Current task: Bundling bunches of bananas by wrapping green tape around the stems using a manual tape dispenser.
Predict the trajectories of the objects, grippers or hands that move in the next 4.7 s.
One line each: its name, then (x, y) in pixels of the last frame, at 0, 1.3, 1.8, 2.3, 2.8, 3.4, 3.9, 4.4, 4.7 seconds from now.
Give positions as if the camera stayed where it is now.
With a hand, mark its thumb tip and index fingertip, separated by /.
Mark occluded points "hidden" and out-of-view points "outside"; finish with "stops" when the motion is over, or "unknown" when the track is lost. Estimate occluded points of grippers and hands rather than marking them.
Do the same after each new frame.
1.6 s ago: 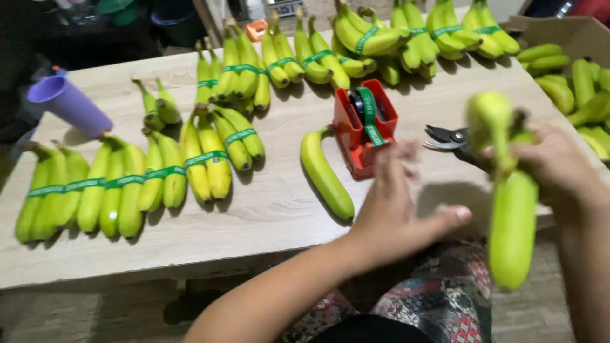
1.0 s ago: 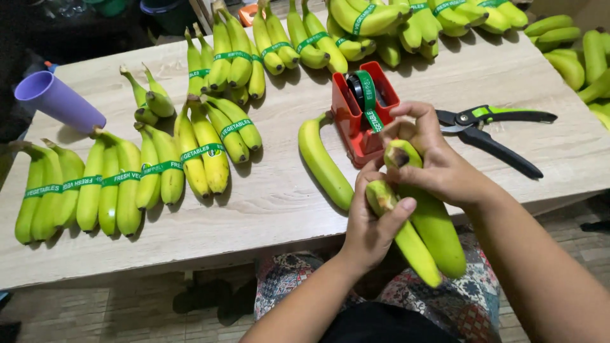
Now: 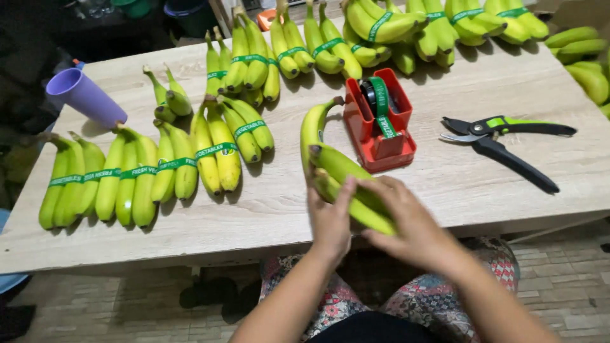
pair of long green bananas: (355, 189) (411, 193) (407, 195) (402, 195) (410, 194) (428, 196) (427, 191) (424, 198) (430, 199)
long strip of green printed tape: (385, 126) (385, 126) (385, 126) (387, 121) (439, 217) (408, 211) (409, 189) (408, 201) (413, 202)
left hand: (355, 175)/(312, 151) (389, 223)/(369, 179) (393, 225)/(372, 181) (393, 225)/(369, 178) (393, 225)/(367, 180) (413, 232)/(382, 185) (418, 222)/(375, 172) (418, 234)/(381, 183) (427, 234)/(387, 183)
right hand: (368, 236)/(364, 181) (420, 215)/(422, 200) (426, 208)/(426, 180) (392, 127)/(393, 134) outside (437, 308)/(440, 322) (411, 199)/(405, 195) (427, 166)/(406, 167) (441, 179)/(405, 180)

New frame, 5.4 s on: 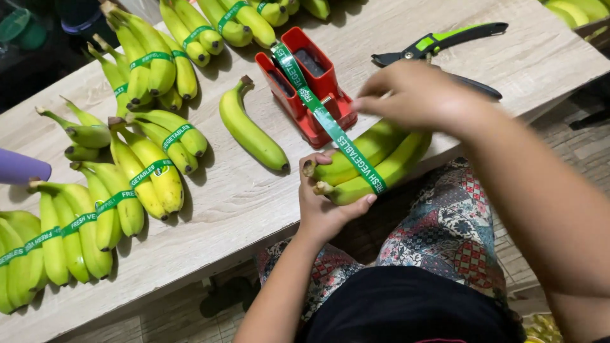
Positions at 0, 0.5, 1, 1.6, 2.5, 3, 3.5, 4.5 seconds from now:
pair of long green bananas: (370, 162) (357, 163) (373, 196) (370, 229) (322, 191) (160, 7) (209, 15) (142, 66)
long strip of green printed tape: (355, 157) (360, 163) (380, 181) (395, 214) (336, 172) outside (215, 27) (178, 40)
left hand: (370, 196)/(327, 164) (370, 197)/(328, 161) (374, 216)/(379, 209) (383, 255)/(381, 243) (320, 198)/(317, 157) outside/(164, 18) outside (207, 167)/(170, 137)
right hand: (354, 106)/(361, 107) (326, 126)/(331, 131) (360, 160)/(357, 161) (379, 195)/(372, 178) (390, 178)/(370, 146) (389, 159)/(393, 128) (407, 159)/(402, 127) (297, 206)/(301, 160)

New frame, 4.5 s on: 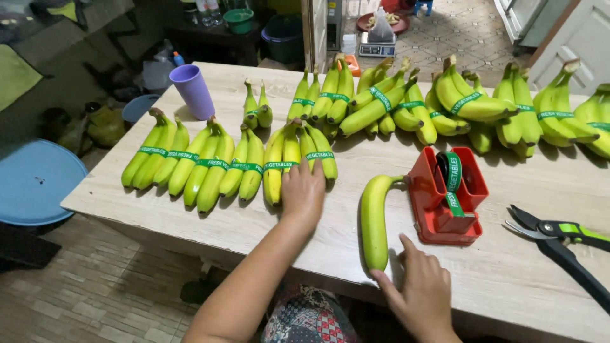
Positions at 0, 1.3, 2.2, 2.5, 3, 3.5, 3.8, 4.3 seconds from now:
pair of short green bananas: (317, 155) (382, 250) (353, 281) (357, 284) (358, 284) (348, 282) (343, 288) (337, 301)
short green printed tape band: (319, 155) (379, 251) (354, 296) (357, 297) (363, 299) (369, 305) stops
left hand: (324, 191)/(320, 154) (381, 256)/(365, 225) (320, 266)/(377, 269) (324, 265)/(381, 271) (325, 278)/(377, 266) (331, 316)/(366, 263) (340, 329)/(359, 264) (350, 341)/(354, 266)
right hand: (377, 273)/(402, 240) (394, 297)/(405, 270) (388, 314)/(387, 298) (391, 311)/(387, 300) (373, 321)/(374, 302) (369, 327)/(370, 315) (370, 327)/(371, 322) (376, 323)/(374, 325)

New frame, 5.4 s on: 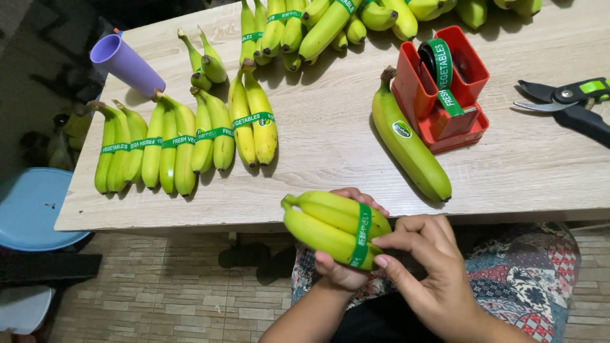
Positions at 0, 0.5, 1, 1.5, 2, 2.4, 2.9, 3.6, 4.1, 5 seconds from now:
pair of short green bananas: (337, 227) (378, 196) (386, 204) (384, 199) (387, 203) (384, 201) (383, 199) (390, 210) stops
short green printed tape band: (362, 235) (378, 219) (384, 209) (371, 209) (380, 213) (375, 212) (369, 218) (382, 224) stops
left hand: (319, 257)/(348, 197) (364, 185)/(402, 189) (378, 202)/(349, 155) (380, 228)/(373, 196) (374, 214)/(375, 205) (375, 213)/(370, 203) (374, 223)/(365, 207) (389, 237)/(364, 208) (392, 234)/(383, 211) (372, 217)/(376, 214)
right hand: (382, 258)/(376, 243) (397, 224)/(390, 207) (394, 209)/(396, 205) (388, 213)/(390, 209) (395, 210)/(395, 206) (392, 210)/(392, 206) (390, 215)/(383, 208) (406, 225)/(402, 224) (402, 223)/(402, 225) (400, 219)/(399, 219)

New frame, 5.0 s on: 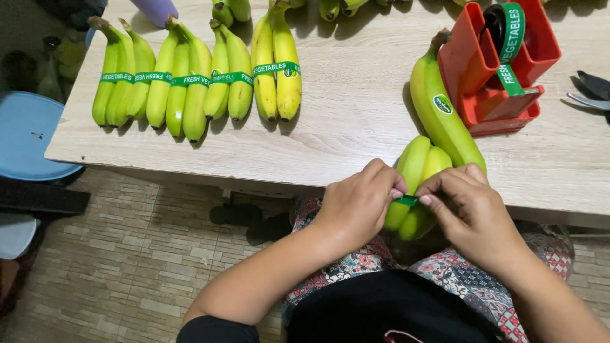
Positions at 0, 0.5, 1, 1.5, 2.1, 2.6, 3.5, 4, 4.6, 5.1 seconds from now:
pair of short green bananas: (417, 186) (415, 184) (409, 178) (403, 179) (403, 179) (401, 176) (407, 180) (412, 197) (394, 155) (405, 161)
black and green pruning shears: (594, 93) (594, 93) (594, 93) (594, 93) (594, 93) (594, 93) (594, 93) outside (535, 269) (472, 263)
short green printed tape band: (407, 200) (402, 197) (403, 193) (395, 190) (396, 190) (391, 185) (407, 189) (417, 205) (395, 147) (401, 160)
left hand: (394, 192)/(399, 191) (387, 189)/(390, 187) (405, 206)/(394, 196) (394, 200)/(388, 196) (396, 199)/(392, 193) (392, 197)/(390, 193) (397, 196)/(398, 178) (405, 198)/(401, 198) (380, 143)/(379, 149) (386, 155)/(385, 161)
right hand: (423, 199)/(421, 199) (420, 205)/(416, 194) (411, 195)/(410, 182) (405, 190)/(406, 158) (407, 192)/(406, 161) (404, 188)/(401, 158) (437, 185)/(436, 154) outside (575, 302)/(498, 263) (489, 291)/(458, 241)

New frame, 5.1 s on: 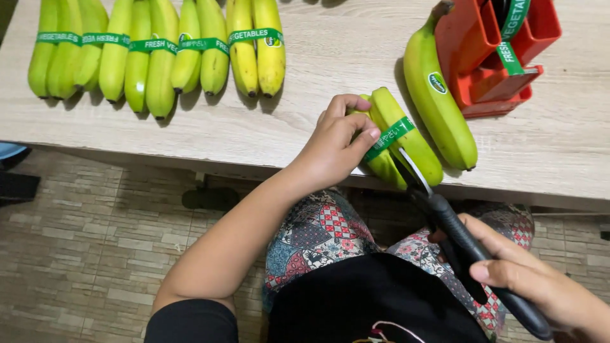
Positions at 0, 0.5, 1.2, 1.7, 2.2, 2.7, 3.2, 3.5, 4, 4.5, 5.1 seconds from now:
pair of short green bananas: (396, 138) (400, 142) (397, 145) (402, 147) (421, 151) (446, 142) (503, 155) (366, 105) (364, 91) stops
black and green pruning shears: (462, 243) (454, 232) (462, 234) outside outside stops
short green printed tape band: (391, 137) (401, 138) (400, 142) (408, 142) (433, 153) (450, 164) (373, 137) (290, 125) (352, 144) (382, 196) (410, 168)
left hand: (376, 132)/(374, 139) (385, 141)/(379, 147) (381, 149)/(380, 149) (380, 151)/(381, 148) (412, 149)/(408, 151) (450, 157)/(443, 159) (396, 155)/(374, 121) (251, 94)/(252, 77) (335, 133)/(330, 121) (377, 186)/(369, 171) (429, 222)/(438, 233)
right hand: (474, 269)/(442, 220) (458, 257)/(440, 240) (474, 265)/(452, 245) (591, 155)/(582, 155) (410, 205)/(474, 150) (414, 181)/(461, 147) (517, 179)/(495, 125) (376, 125)/(397, 81) (355, 163)/(355, 144) (400, 204)/(392, 190) (402, 217)/(391, 184)

